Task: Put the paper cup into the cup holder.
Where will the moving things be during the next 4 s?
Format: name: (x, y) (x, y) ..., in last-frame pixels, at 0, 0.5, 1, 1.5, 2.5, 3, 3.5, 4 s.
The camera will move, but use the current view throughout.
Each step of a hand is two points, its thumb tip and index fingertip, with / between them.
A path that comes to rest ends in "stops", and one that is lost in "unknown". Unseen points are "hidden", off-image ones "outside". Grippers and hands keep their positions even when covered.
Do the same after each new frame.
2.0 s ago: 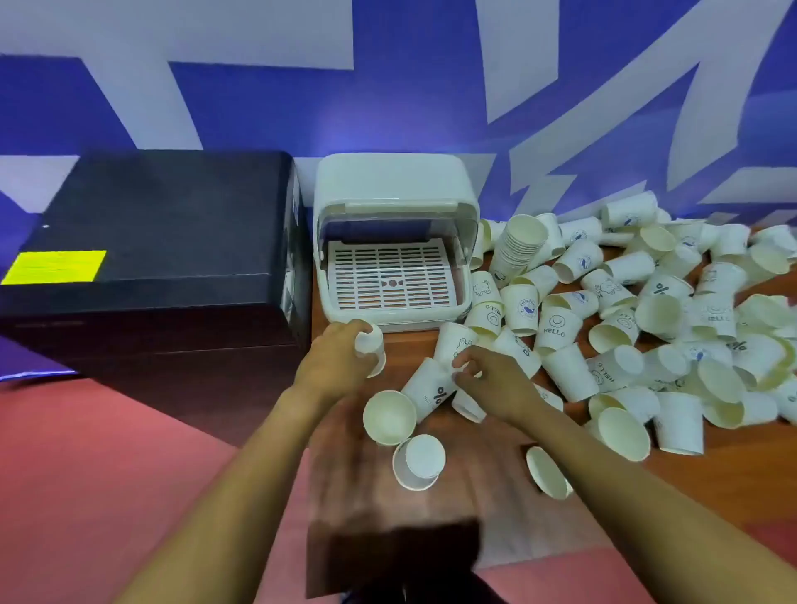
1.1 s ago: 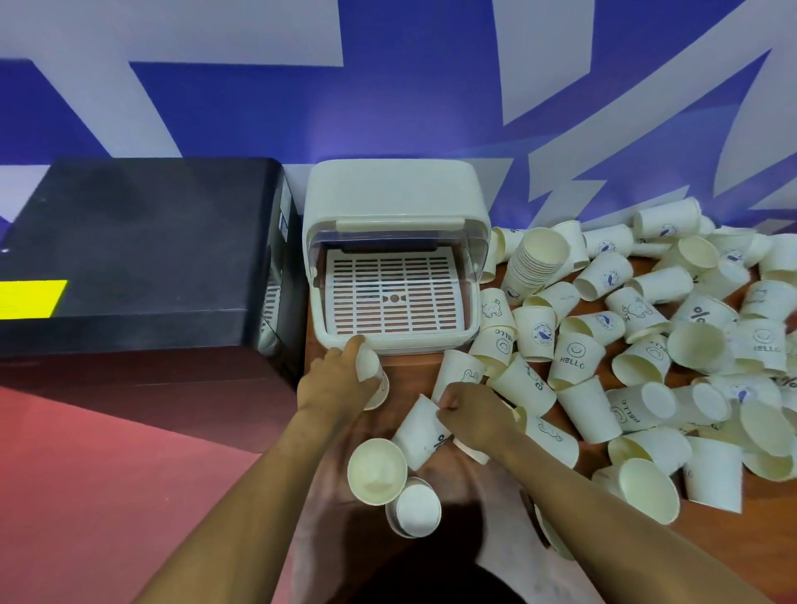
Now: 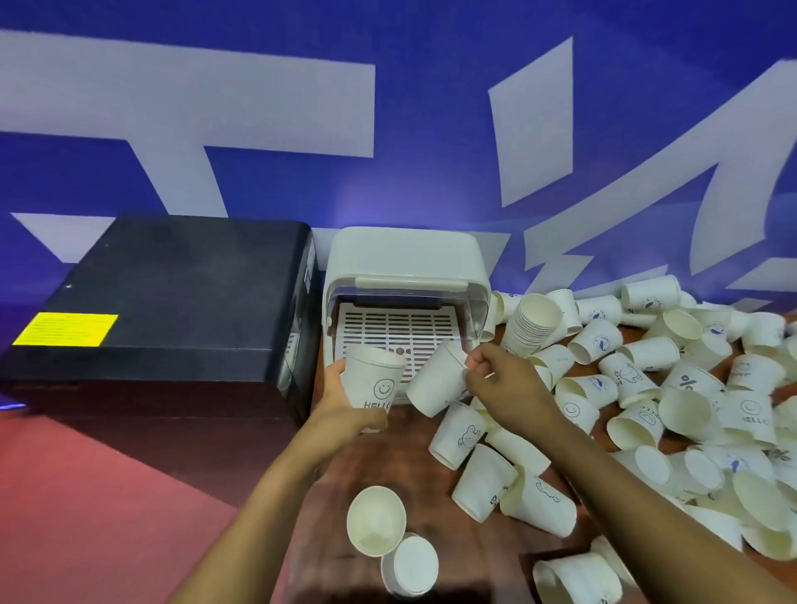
white paper cup with HELLO smiley: (372, 377) (369, 340) (365, 351) (367, 356) (357, 364) (357, 364) (357, 364) hidden
white paper cup with percent sign: (440, 379) (423, 351) (404, 351) (405, 359) stops
white paper cup: (376, 522) (376, 522) (376, 522) (376, 522) (384, 525) (374, 510) (371, 441) (366, 364)
white paper cup with percent sign: (411, 565) (411, 565) (411, 565) (411, 565) (413, 558) (421, 547) (461, 448) (441, 384)
left hand: (389, 421)/(363, 360) (386, 363)/(359, 320) (369, 369)/(352, 326) (386, 372)/(355, 329) (379, 560)/(399, 470) (376, 542)/(381, 467) (382, 479)/(374, 397) (383, 381)/(359, 323)
right hand: (468, 369)/(465, 370) (439, 351)/(431, 353) (411, 363)/(404, 361) (417, 383)/(411, 366) (396, 589)/(414, 514) (418, 574)/(430, 522) (449, 509)/(465, 449) (428, 394)/(447, 365)

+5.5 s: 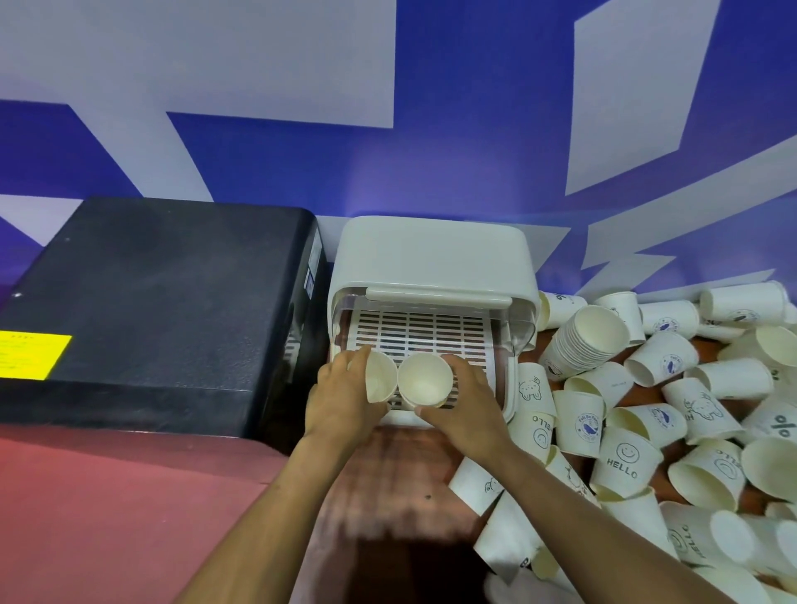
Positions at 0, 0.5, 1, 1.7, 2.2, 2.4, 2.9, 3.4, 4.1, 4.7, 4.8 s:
white paper cup with animal drawing: (477, 483) (477, 483) (487, 482) (495, 463) (452, 484) (418, 483) (364, 401) (366, 375) (377, 372) (372, 379) (372, 379)
white paper cup with black lettering: (508, 538) (508, 538) (510, 537) (504, 537) (519, 522) (508, 502) (454, 442) (438, 379) (432, 374) (425, 381) (425, 381)
left hand: (390, 399)/(365, 341) (393, 429)/(386, 372) (476, 514)/(483, 462) (516, 483)/(489, 434) (475, 496)/(437, 433) (439, 505)/(409, 447) (382, 445)/(358, 362) (389, 404)/(360, 339) (393, 398)/(362, 338) (403, 424)/(376, 350) (411, 452)/(388, 374)
right hand: (414, 407)/(440, 355) (475, 428)/(485, 375) (536, 527)/(533, 499) (550, 523)/(540, 517) (561, 513)/(548, 509) (555, 495)/(540, 494) (492, 438)/(477, 434) (470, 386)/(462, 373) (448, 399)/(440, 390) (472, 433)/(459, 390) (499, 464)/(489, 423)

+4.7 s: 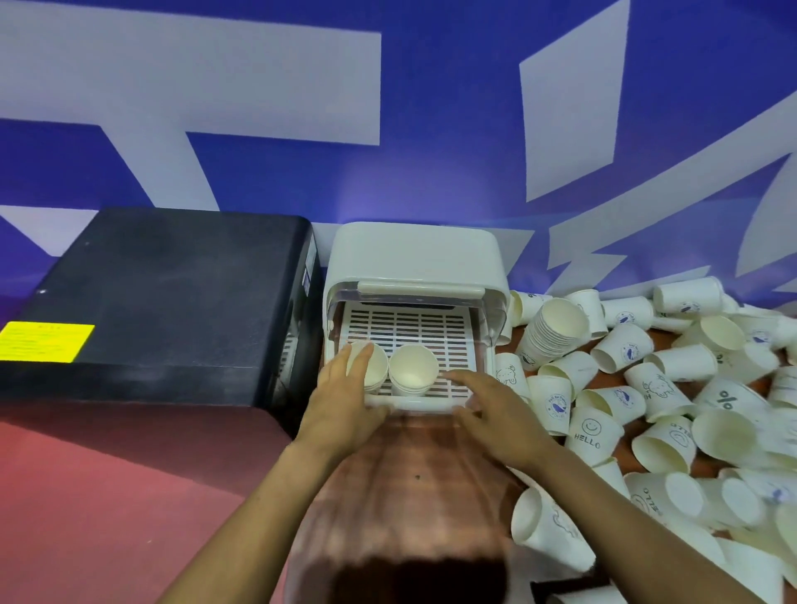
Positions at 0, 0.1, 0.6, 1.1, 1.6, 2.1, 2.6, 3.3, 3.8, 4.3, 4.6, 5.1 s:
white paper cup with blue logo: outside outside outside outside outside (470, 545) (352, 447) (364, 353) (370, 358) (366, 364) stops
white paper cup with blue logo: outside outside outside outside outside (624, 565) (467, 479) (428, 350) (413, 357) (411, 367) stops
left hand: (393, 401)/(368, 337) (400, 422)/(379, 356) (478, 527)/(465, 460) outside/(579, 573) outside/(576, 598) (495, 599)/(455, 524) (366, 476)/(341, 387) (378, 364)/(359, 304) (385, 369)/(371, 317) (384, 373)/(375, 327) (409, 440)/(410, 398) (496, 496)/(494, 447)
right hand: (453, 406)/(442, 370) (478, 432)/(468, 397) (602, 521)/(593, 486) outside/(656, 566) outside/(655, 563) (616, 568)/(609, 492) (459, 484)/(475, 412) (418, 366)/(436, 318) (400, 367)/(415, 323) (421, 395)/(429, 346) (474, 462)/(479, 413) (577, 502)/(574, 455)

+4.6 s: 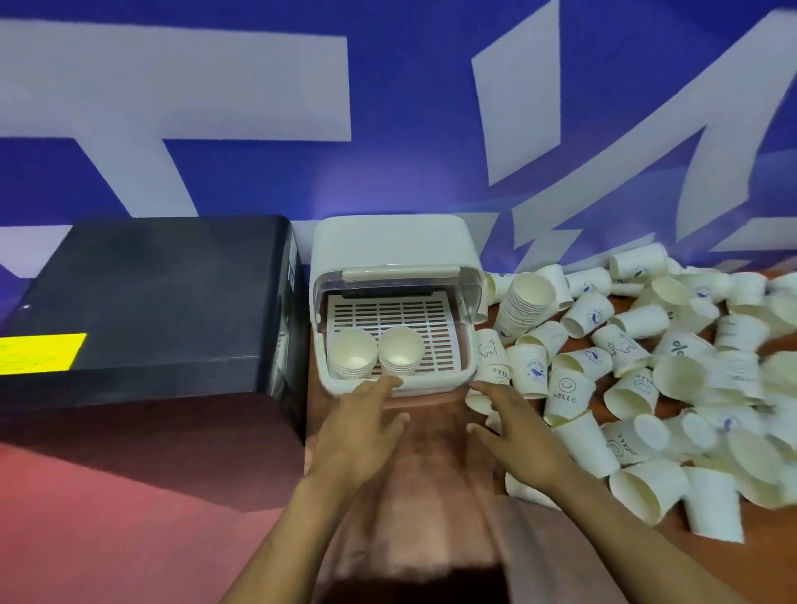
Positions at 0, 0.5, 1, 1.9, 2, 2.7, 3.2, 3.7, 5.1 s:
white paper cup with dinosaur drawing: (529, 491) (529, 491) (534, 482) (529, 474) (523, 474) (503, 426) (383, 397) (353, 352) (361, 350)
white paper cup: hidden hidden (600, 449) (601, 443) (609, 439) (591, 400) (486, 390) (433, 347) (401, 347)
left hand: (406, 407)/(403, 371) (490, 451)/(483, 409) (532, 491)/(525, 432) (536, 492)/(512, 440) (534, 488)/(509, 438) (537, 426)/(495, 373) (399, 401)/(381, 344) (365, 355)/(351, 302) (379, 363)/(359, 316)
right hand: (467, 424)/(467, 380) (561, 447)/(554, 407) (590, 436)/(585, 398) (586, 435)/(581, 393) (592, 427)/(586, 387) (579, 396)/(591, 362) (482, 406)/(486, 329) (425, 367)/(440, 306) (397, 372)/(412, 316)

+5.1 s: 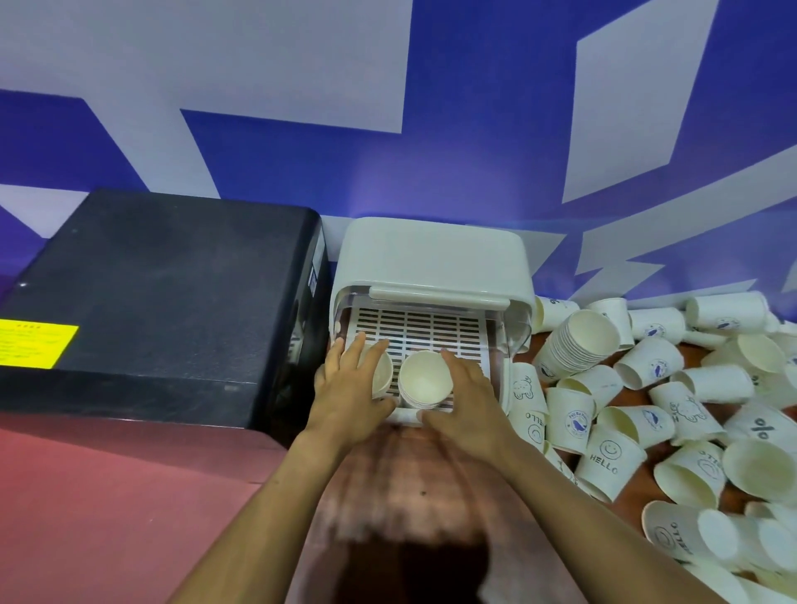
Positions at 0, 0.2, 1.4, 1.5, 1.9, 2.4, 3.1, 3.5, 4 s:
white paper cup with dinosaur drawing: (379, 374) (376, 373) (363, 370) (363, 370) (363, 370) (363, 370) (363, 370) (363, 370) hidden
white paper cup with drawing and lettering: (543, 482) (543, 482) (543, 482) (543, 482) (549, 483) (572, 487) (566, 455) (441, 454) (365, 384)
white paper cup with HELLO smiley: (608, 460) (608, 460) (608, 460) (608, 460) (607, 467) (634, 455) (647, 427) (567, 450) (477, 407)
left hand: (397, 395)/(382, 336) (409, 404)/(397, 347) (541, 491)/(570, 444) (533, 535)/(555, 472) (512, 527)/(538, 472) (567, 530)/(572, 458) (598, 505)/(548, 408) (467, 486)/(436, 404) (374, 411)/(362, 330)
right hand: (416, 409)/(443, 344) (430, 417)/(451, 357) (660, 474)/(625, 427) (655, 470)/(617, 426) (638, 458)/(597, 427) (666, 472)/(630, 421) (659, 453)/(672, 374) (568, 481)/(575, 402) (462, 434)/(496, 361)

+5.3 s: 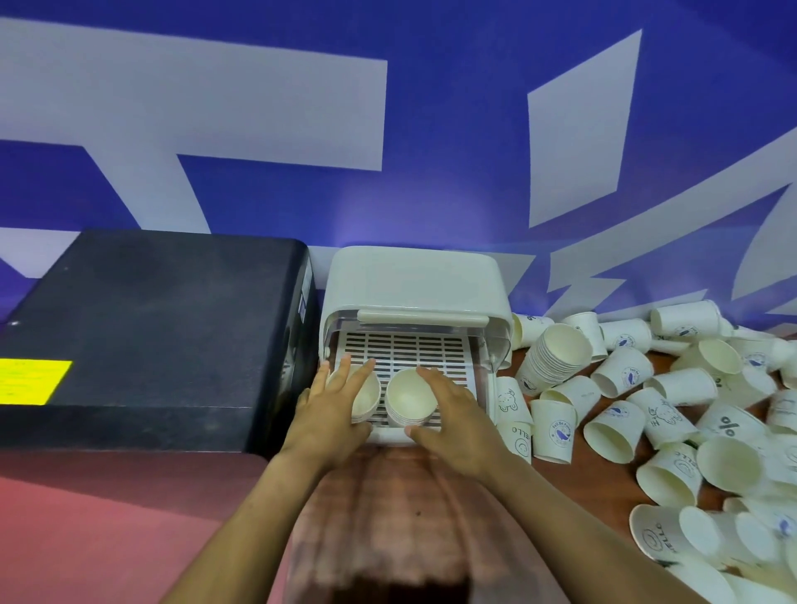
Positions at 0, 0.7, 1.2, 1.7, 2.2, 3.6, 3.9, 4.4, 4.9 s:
white paper cup with blue logo: (554, 430) (554, 430) (554, 430) (562, 425) hidden (438, 440) (375, 443) (353, 388) (360, 385)
white paper cup with blue logo: (615, 430) (615, 430) (615, 430) (613, 433) (596, 440) (555, 439) (486, 447) (442, 394) (417, 389)
left hand: (371, 417)/(370, 352) (490, 502)/(499, 466) (600, 463)/(590, 427) (597, 424)/(568, 391) (581, 419)/(550, 390) (464, 486)/(443, 400) (385, 484)/(366, 401) (362, 409)/(338, 353) (365, 399)/(349, 352)
right hand: (406, 427)/(419, 364) (545, 500)/(539, 460) (649, 460)/(634, 436) (660, 435)/(629, 406) (632, 441)/(596, 407) (568, 483)/(576, 422) (491, 497)/(502, 416) (431, 433)/(460, 367) (406, 409)/(433, 352)

